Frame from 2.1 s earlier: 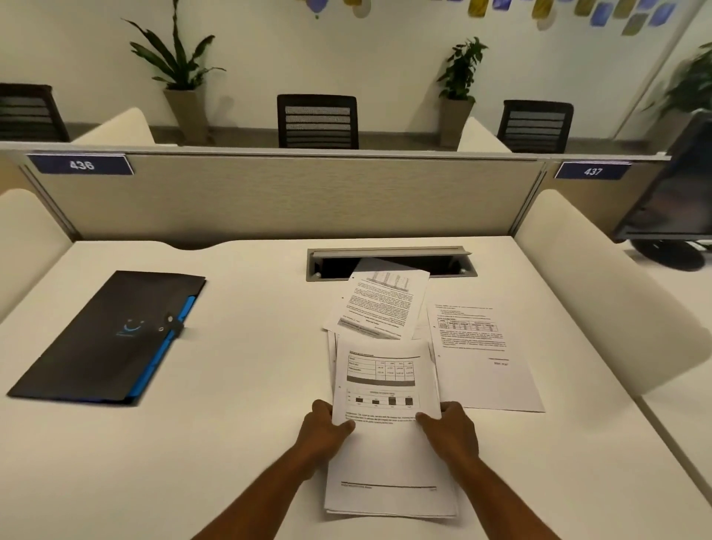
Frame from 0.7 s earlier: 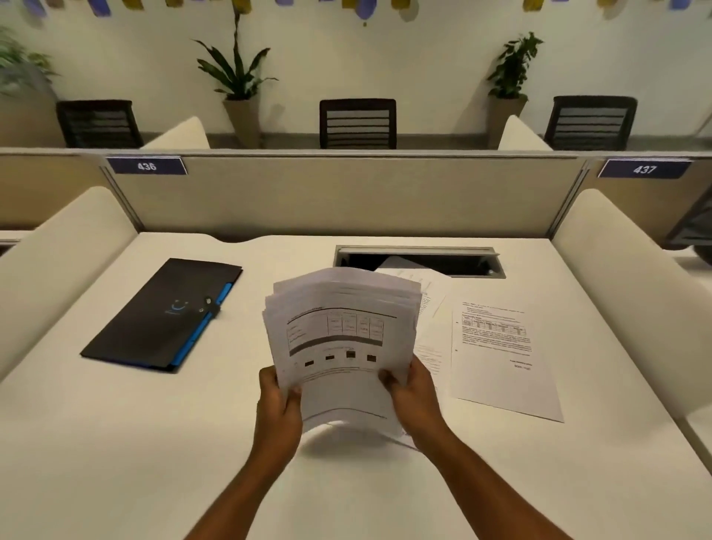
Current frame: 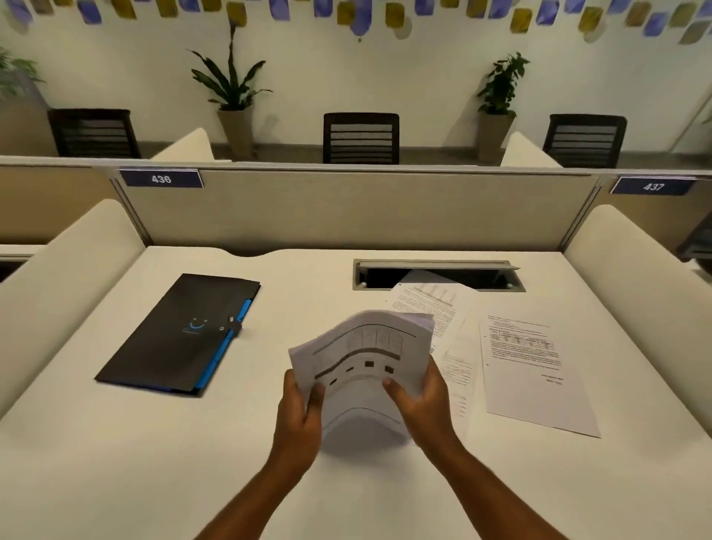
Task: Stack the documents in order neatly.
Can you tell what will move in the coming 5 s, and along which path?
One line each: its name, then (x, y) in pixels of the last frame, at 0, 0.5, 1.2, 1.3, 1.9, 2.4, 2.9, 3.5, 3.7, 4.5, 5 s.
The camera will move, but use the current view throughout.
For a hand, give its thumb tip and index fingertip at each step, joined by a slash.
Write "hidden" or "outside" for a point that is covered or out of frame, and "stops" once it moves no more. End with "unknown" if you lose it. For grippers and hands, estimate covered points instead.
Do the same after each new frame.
stack of printed documents: (362, 373) (367, 364) (352, 380) (351, 371) (343, 367) (343, 357) (342, 386) (352, 396) (353, 378) (380, 347) (377, 384)
left hand: (324, 382)/(315, 359) (315, 373)/(296, 352) (322, 396)/(312, 373) (311, 383)/(293, 365) (285, 381)/(278, 367) (291, 376)/(273, 362) (283, 398)/(268, 390) (290, 402)/(278, 390) (302, 396)/(294, 391) (327, 354)/(329, 333) (332, 395)/(327, 375)
right hand: (385, 374)/(408, 345) (393, 363)/(422, 334) (377, 378)/(384, 359) (383, 368)/(387, 352) (423, 363)/(429, 343) (387, 368)/(405, 346) (393, 382)/(401, 369) (412, 384)/(442, 362) (402, 390)/(415, 379) (408, 350)/(419, 329) (403, 385)/(408, 365)

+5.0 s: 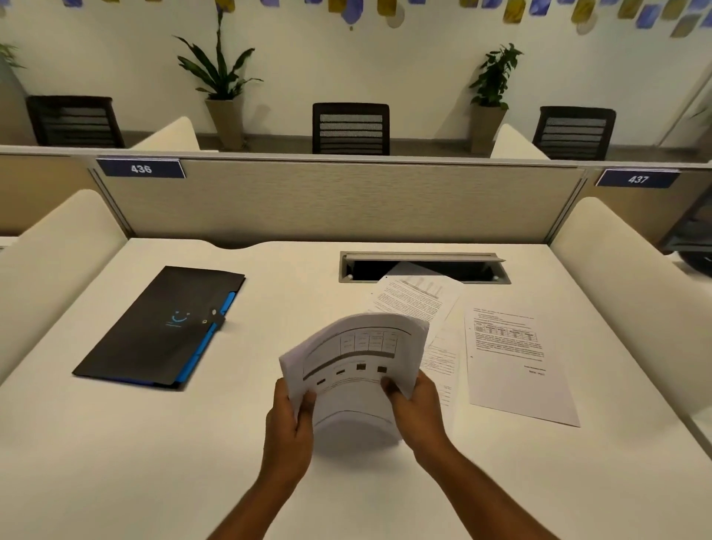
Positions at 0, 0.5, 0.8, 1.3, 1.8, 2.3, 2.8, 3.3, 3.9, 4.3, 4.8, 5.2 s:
stack of printed documents: (356, 376) (315, 403) (305, 413) (303, 441) (305, 444) (324, 430) (353, 435) (367, 429) (373, 387) (372, 361) (370, 361) (381, 362)
sheet with dense text and gray band: (414, 298) (414, 298) (402, 301) (387, 349) (385, 361) (432, 417) (440, 427) (423, 419) hidden hidden hidden hidden
printed form sheets with handwriting: (439, 373) (439, 373) (393, 380) (414, 447) (422, 484) (422, 484) (457, 506) (397, 539) hidden hidden hidden hidden
left hand: (310, 388)/(305, 368) (268, 409)/(263, 396) (259, 419)/(255, 404) (255, 445)/(253, 431) (258, 445)/(255, 429) (278, 433)/(278, 418) (307, 430)/(308, 417) (326, 420)/(326, 407) (327, 395)/(326, 373) (326, 361)/(309, 335) (329, 354)/(317, 333) (340, 360)/(324, 345)
right hand: (384, 377)/(389, 357) (383, 369)/(397, 348) (395, 386)/(402, 356) (400, 410)/(432, 394) (410, 393)/(423, 392) (465, 484)/(480, 477) (433, 453)/(477, 442) (428, 433)/(439, 431) (411, 402)/(416, 381) (400, 366)/(435, 333) (396, 362)/(428, 330) (409, 354)/(442, 326)

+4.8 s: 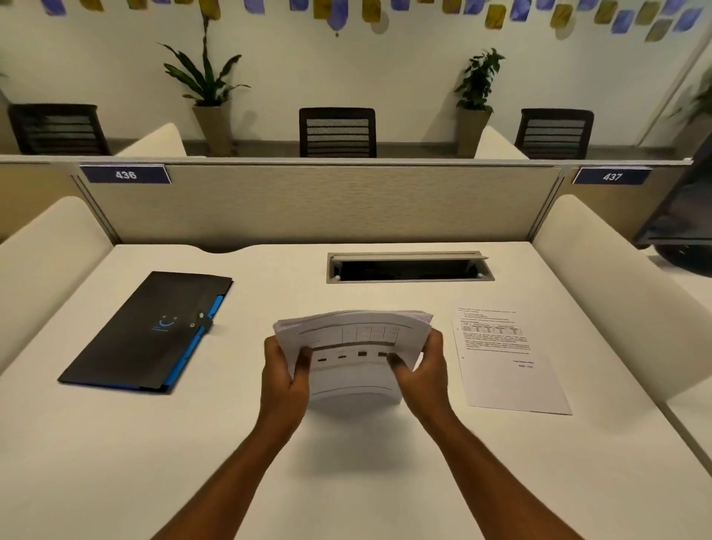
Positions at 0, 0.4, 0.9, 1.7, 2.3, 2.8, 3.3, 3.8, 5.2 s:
stack of printed documents: (353, 356) (363, 356) (358, 372) (333, 346) (324, 357) (330, 383) (335, 377) (348, 379) (362, 374)
left hand: (312, 350)/(300, 330) (323, 356)/(306, 341) (318, 384)/(305, 369) (273, 377)/(268, 363) (254, 384)/(239, 359) (264, 404)/(258, 390) (278, 399)/(269, 387) (298, 404)/(279, 385) (307, 392)/(293, 376)
right hand: (380, 357)/(409, 324) (392, 349)/(422, 320) (384, 375)/(402, 350) (366, 382)/(379, 356) (377, 378)/(392, 366) (380, 400)/(398, 380) (397, 396)/(404, 379) (410, 384)/(411, 340) (410, 393)/(419, 374)

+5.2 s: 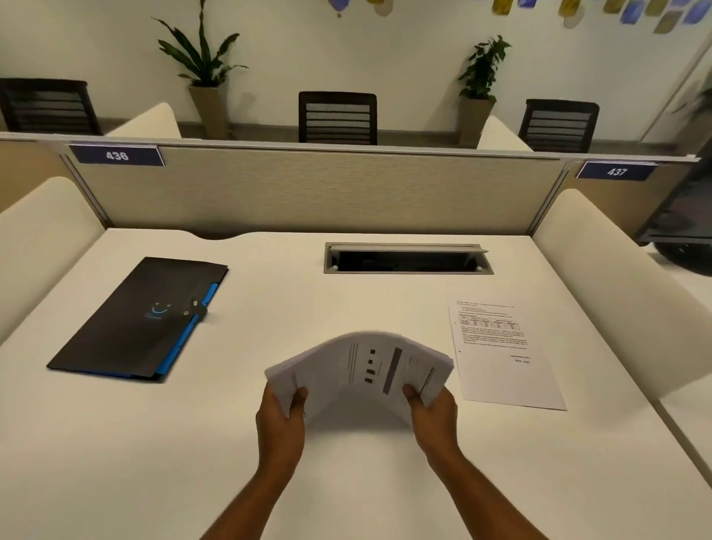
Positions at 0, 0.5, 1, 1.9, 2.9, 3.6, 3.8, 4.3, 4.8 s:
stack of printed documents: (359, 367) (355, 362) (357, 346) (363, 352) (357, 358) (364, 347) (363, 360) (359, 360) (366, 405)
left hand: (303, 384)/(289, 368) (293, 375)/(284, 367) (317, 398)/(303, 383) (316, 345)/(314, 326) (312, 358)/(308, 344) (310, 363)/(312, 347) (312, 373)/(313, 360) (312, 380)/(312, 372) (325, 416)/(319, 393)
right hand: (407, 387)/(416, 368) (411, 368)/(429, 354) (394, 354)/(407, 338) (397, 338)/(417, 322) (403, 329)/(404, 291) (406, 352)/(408, 333) (405, 362)/(411, 346) (405, 384)/(408, 371) (421, 396)/(426, 388)

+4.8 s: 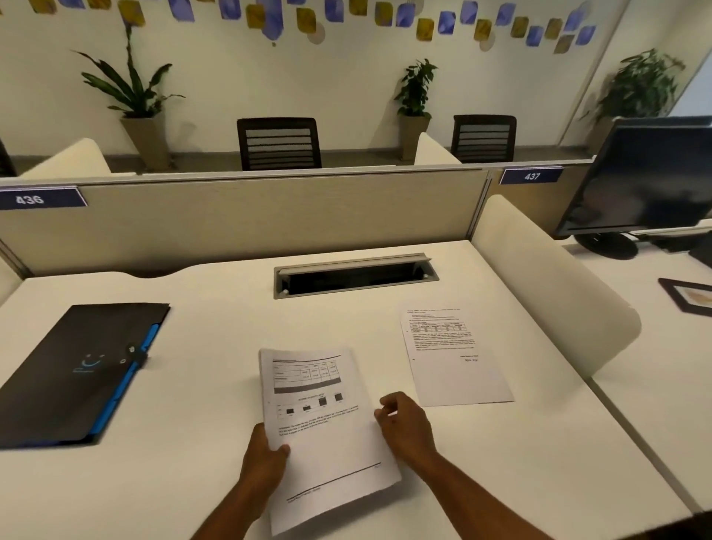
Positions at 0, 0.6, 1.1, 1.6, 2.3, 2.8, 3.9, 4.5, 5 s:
stack of printed documents: (325, 429) (323, 430) (323, 431) (317, 418) (311, 432) (321, 469) (309, 374) (312, 416) (288, 470)
letter sheet with small table: (452, 353) (443, 351) (413, 380) (407, 385) (416, 365) (342, 402) (301, 369) (315, 408) (366, 417)
left hand: (282, 449)/(274, 425) (282, 450)/(275, 428) (278, 451)/(274, 433) (276, 446)/(273, 428) (264, 458)/(265, 438) (292, 421)/(295, 423) (264, 386)/(253, 360) (275, 417)/(259, 409) (253, 457)/(244, 455)
right hand: (377, 410)/(382, 402) (431, 405)/(433, 382) (418, 428)/(398, 396) (392, 494)/(377, 443) (402, 398)/(393, 380) (334, 488)/(325, 447) (350, 362)/(361, 338) (361, 399)/(364, 393) (410, 422)/(408, 417)

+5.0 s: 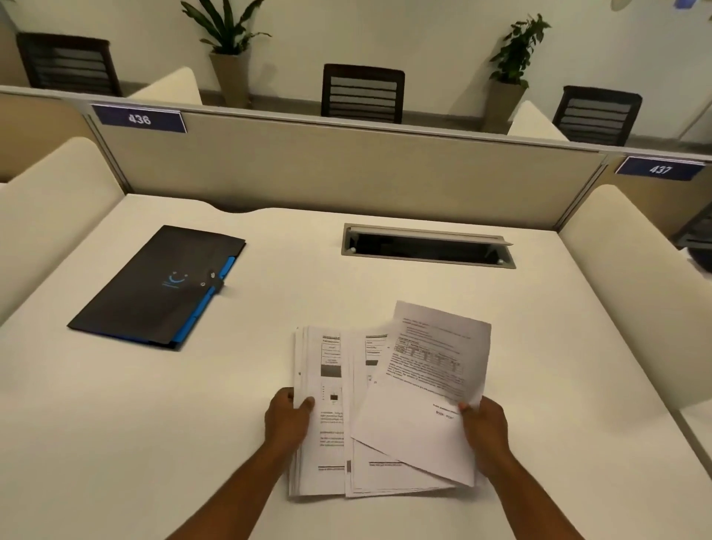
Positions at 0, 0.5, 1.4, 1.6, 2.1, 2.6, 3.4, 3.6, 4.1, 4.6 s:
stack of printed documents: (339, 418) (359, 423) (369, 417) (373, 417) (378, 415) (388, 418) (360, 422) (364, 419) (380, 419) (387, 429)
letter sheet with small table: (425, 390) (464, 381) (479, 399) (487, 395) (514, 405) (496, 408) (426, 410) (408, 408) (408, 406) (416, 415)
left hand: (310, 397)/(302, 394) (355, 397)/(340, 375) (365, 399)/(340, 374) (368, 399)/(345, 372) (367, 398)/(349, 383) (396, 400)/(388, 391) (330, 388)/(320, 369) (340, 401)/(315, 379) (337, 412)/(347, 375) (322, 426)/(356, 379)
right hand: (465, 405)/(462, 399) (484, 400)/(487, 410) (510, 426)/(519, 422) (514, 417)/(524, 418) (548, 434)/(553, 433) (529, 432)/(531, 427) (465, 410)/(488, 396) (441, 401)/(468, 397) (415, 410)/(452, 405) (436, 417)/(464, 398)

